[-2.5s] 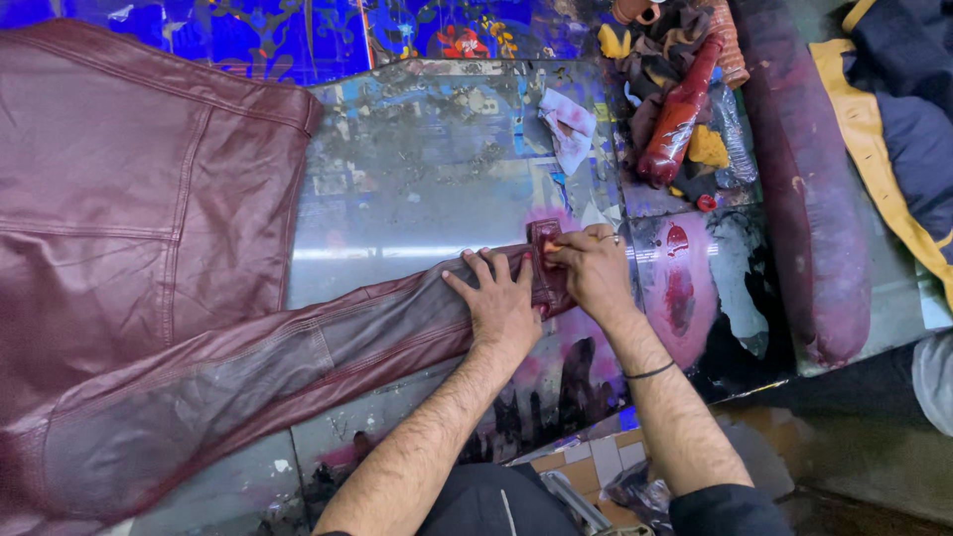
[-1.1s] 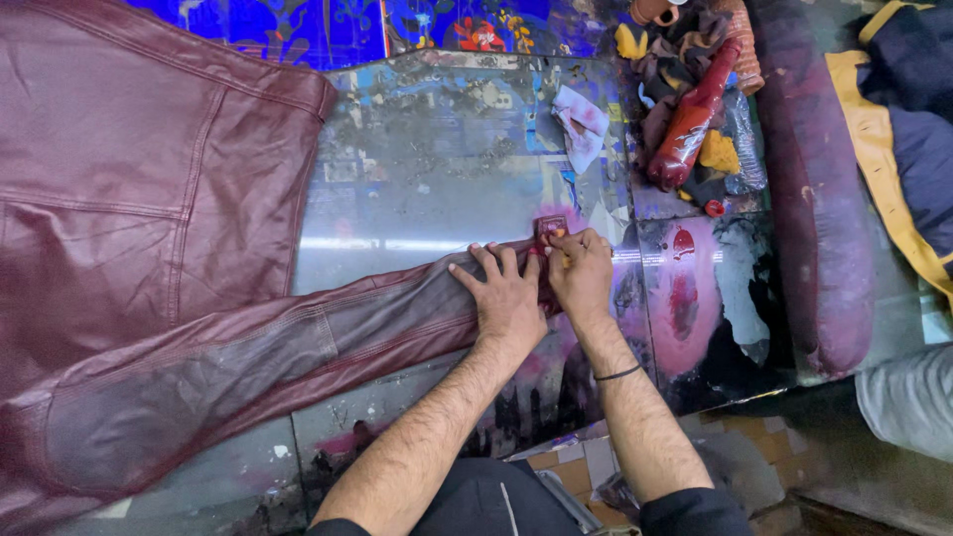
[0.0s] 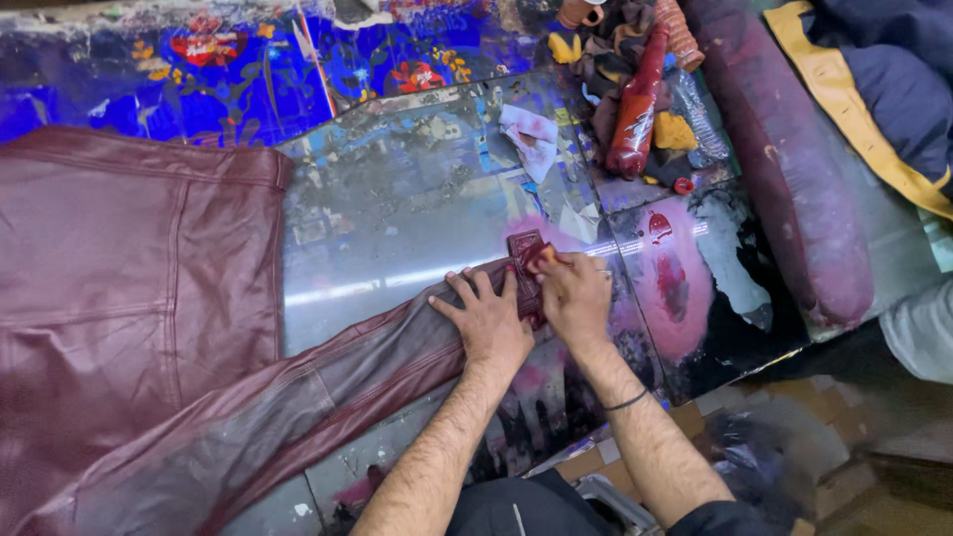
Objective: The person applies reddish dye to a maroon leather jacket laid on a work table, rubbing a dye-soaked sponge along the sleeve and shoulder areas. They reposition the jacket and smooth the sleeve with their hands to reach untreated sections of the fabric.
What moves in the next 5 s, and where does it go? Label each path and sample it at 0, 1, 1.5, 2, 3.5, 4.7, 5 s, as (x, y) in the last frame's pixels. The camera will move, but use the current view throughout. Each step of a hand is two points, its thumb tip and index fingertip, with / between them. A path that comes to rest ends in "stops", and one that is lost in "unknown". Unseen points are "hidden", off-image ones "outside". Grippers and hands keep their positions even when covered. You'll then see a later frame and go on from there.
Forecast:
maroon leather jacket: (127, 372) (127, 372) (127, 372) (127, 372) (127, 372) (127, 372) (110, 385)
dye-soaked yellow and red sponge: (543, 258) (510, 262) (514, 260) (487, 251) (517, 273) (672, 290) (682, 293)
left hand: (525, 327)/(506, 272) (516, 326)/(485, 276) (513, 320)/(478, 268) (490, 320)/(445, 268) (513, 329)/(478, 276) (355, 410)/(326, 357) (375, 382)/(367, 337)
right hand: (551, 268)/(548, 258) (518, 273)/(506, 267) (526, 269)/(514, 260) (483, 265)/(475, 256) (537, 281)/(521, 279) (662, 310)/(699, 277) (581, 313)/(614, 263)

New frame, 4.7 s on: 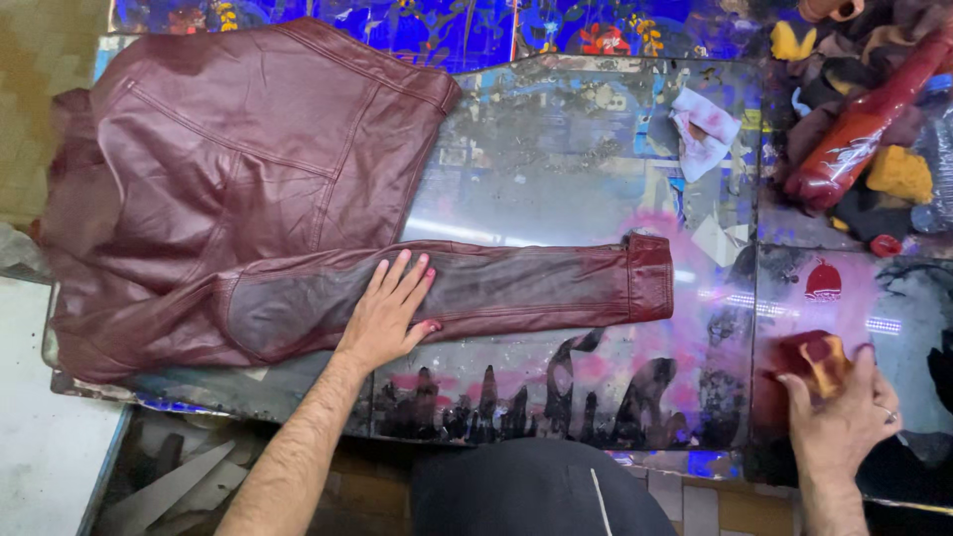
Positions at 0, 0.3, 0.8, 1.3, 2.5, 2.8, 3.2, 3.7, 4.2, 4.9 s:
maroon leather jacket: (268, 216) (279, 214) (288, 215) stops
dye-soaked yellow and red sponge: (815, 362) (822, 366) (822, 366) (822, 366) (823, 370) (820, 346) (806, 380) (593, 332) (572, 304) (566, 326)
left hand: (433, 326)/(429, 273) (458, 311)/(467, 269) (467, 353)/(500, 301) (521, 340)/(560, 302) (535, 341)/(563, 291) (535, 342)/(566, 298) (532, 327)/(555, 293) (536, 338)/(556, 269) (531, 346)/(553, 272) (535, 342)/(552, 277)
right hand: (792, 380)/(862, 362) (685, 338)/(750, 302) (662, 335)/(719, 287) (599, 388)/(608, 355) (822, 369)/(823, 352) (819, 352)/(823, 332) (791, 382)/(818, 366) (592, 354)/(592, 337) (577, 311)/(582, 297) (578, 341)/(585, 326)

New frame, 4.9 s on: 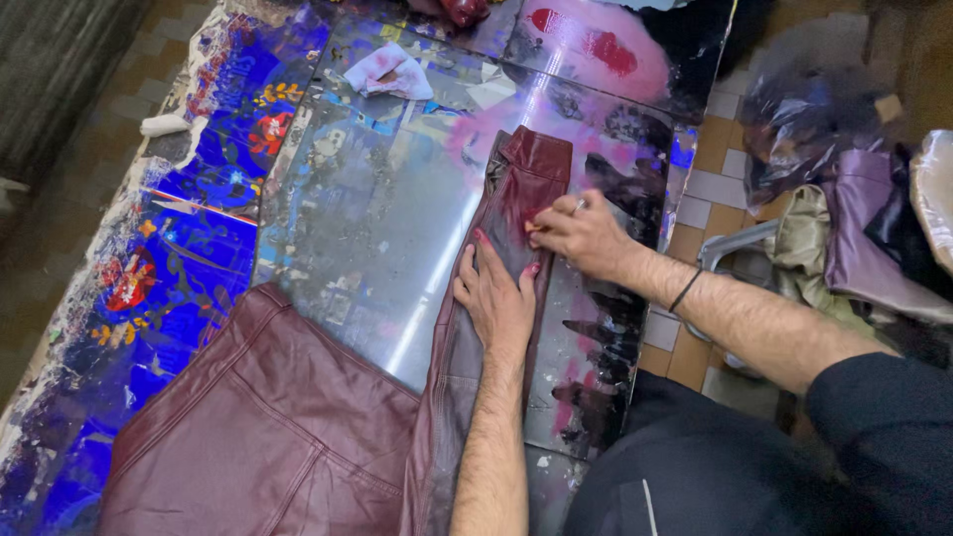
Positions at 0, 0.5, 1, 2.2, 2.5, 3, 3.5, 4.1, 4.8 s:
dye-soaked yellow and red sponge: (530, 228) (506, 205) (537, 194) (524, 206) (503, 220) (490, 207) (515, 205) (513, 163) (490, 205)
left hand: (535, 269)/(477, 234) (539, 270)/(475, 233) (541, 265)/(475, 225) (536, 255)/(467, 212) (527, 268)/(455, 227) (529, 271)/(454, 235) stops
right hand: (544, 224)/(532, 214) (513, 208)/(501, 200) (540, 202)/(530, 200) (532, 218)/(522, 206) (517, 229)/(506, 217) (489, 208)/(483, 210) (522, 215)/(511, 211) (511, 180)/(502, 176) (505, 212)/(489, 216)

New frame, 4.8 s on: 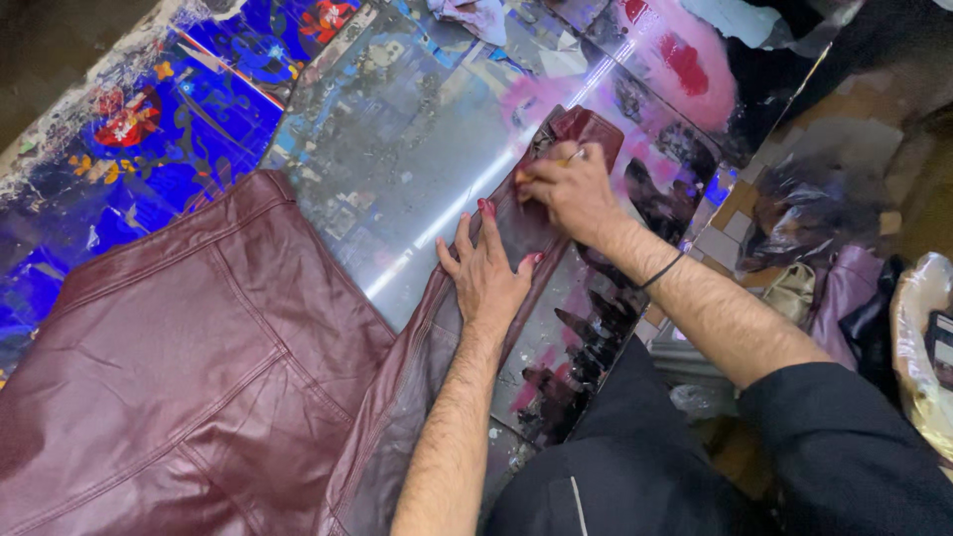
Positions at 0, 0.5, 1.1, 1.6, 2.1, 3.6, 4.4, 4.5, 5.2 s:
maroon leather jacket: (280, 426) (280, 426) (280, 426) (280, 426) (280, 426) (303, 445) (312, 447) (311, 446) (404, 332)
dye-soaked yellow and red sponge: (523, 177) (570, 180) (580, 192) (715, 55) (697, 53) (684, 53) stops
left hand: (535, 262)/(480, 202) (532, 261)/(480, 200) (528, 260)/(483, 204) (517, 266)/(492, 223) (500, 324)/(466, 284) (407, 501)/(346, 522) (533, 389)/(506, 329) (539, 387)/(513, 329) (563, 318)/(546, 268)
right hand: (536, 189)/(519, 187) (581, 185)/(568, 179) (593, 209)/(577, 203) (699, 86)/(711, 55) (688, 75)/(696, 48) (615, 143)/(611, 95) (642, 279)/(605, 240) (645, 281)/(611, 241) (676, 80)/(689, 33)

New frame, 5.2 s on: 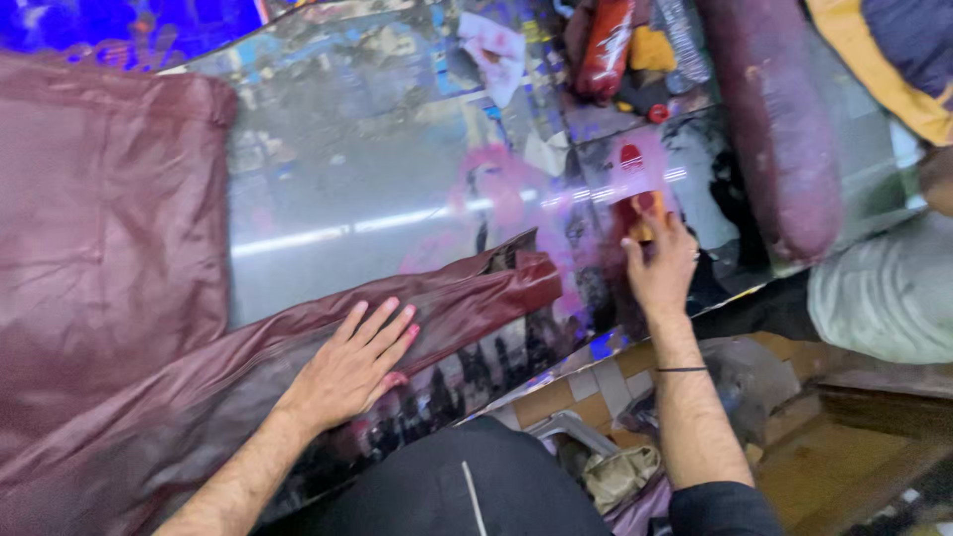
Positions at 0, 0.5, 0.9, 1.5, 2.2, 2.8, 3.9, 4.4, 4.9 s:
dye-soaked yellow and red sponge: (642, 217) (665, 177) (647, 218) (655, 237) (487, 374) (459, 321) (447, 306) (466, 298) (437, 310)
left hand: (401, 382)/(415, 327) (420, 369)/(436, 316) (426, 367)/(442, 311) (436, 346)/(462, 310) (419, 363)/(416, 296) (388, 389)/(370, 301) stops
right hand: (628, 239)/(657, 208) (653, 192)/(661, 168) (645, 219)/(649, 199) (649, 250)/(650, 233) (508, 381)/(517, 354) (436, 339)/(435, 325) (420, 325)/(424, 310) (442, 312)/(446, 300) (430, 326)/(425, 310)

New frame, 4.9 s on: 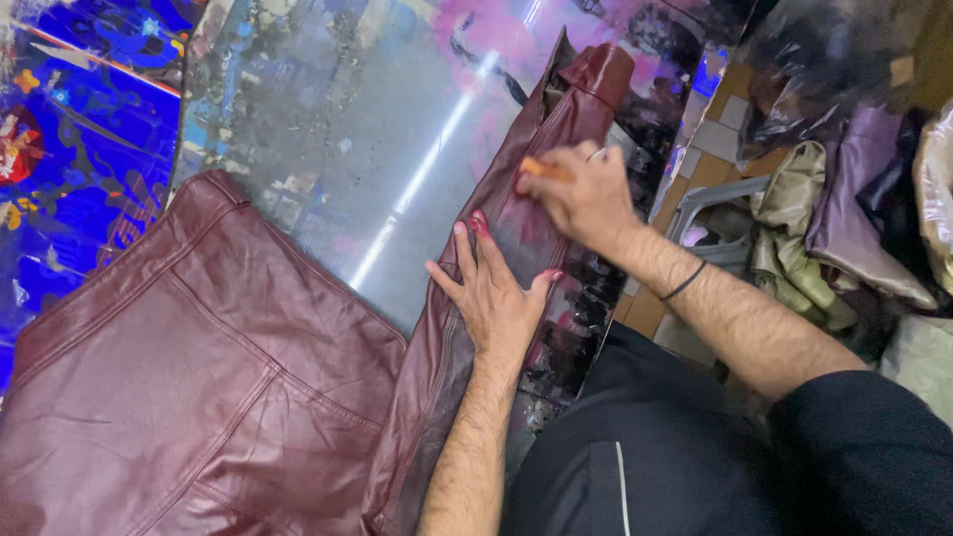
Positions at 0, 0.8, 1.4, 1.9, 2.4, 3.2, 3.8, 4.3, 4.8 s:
dye-soaked yellow and red sponge: (535, 170) (541, 209) (561, 210) (573, 182) (556, 188) (537, 148) (579, 154) (558, 127) (576, 175)
left hand: (554, 276)/(475, 220) (553, 277)/(476, 221) (554, 277)/(475, 219) (551, 278)/(474, 222) (550, 278)/(471, 222) (550, 278)/(471, 221) (554, 276)/(473, 217) (556, 274)/(475, 219) (544, 291)/(469, 247)
right hand: (538, 194)/(522, 185) (564, 211)/(545, 203) (584, 212)/(567, 205) (586, 204)/(574, 194) (567, 198)/(555, 193) (540, 182)/(529, 181) (578, 194)/(565, 194) (570, 153)/(551, 154) (562, 213)/(550, 199)

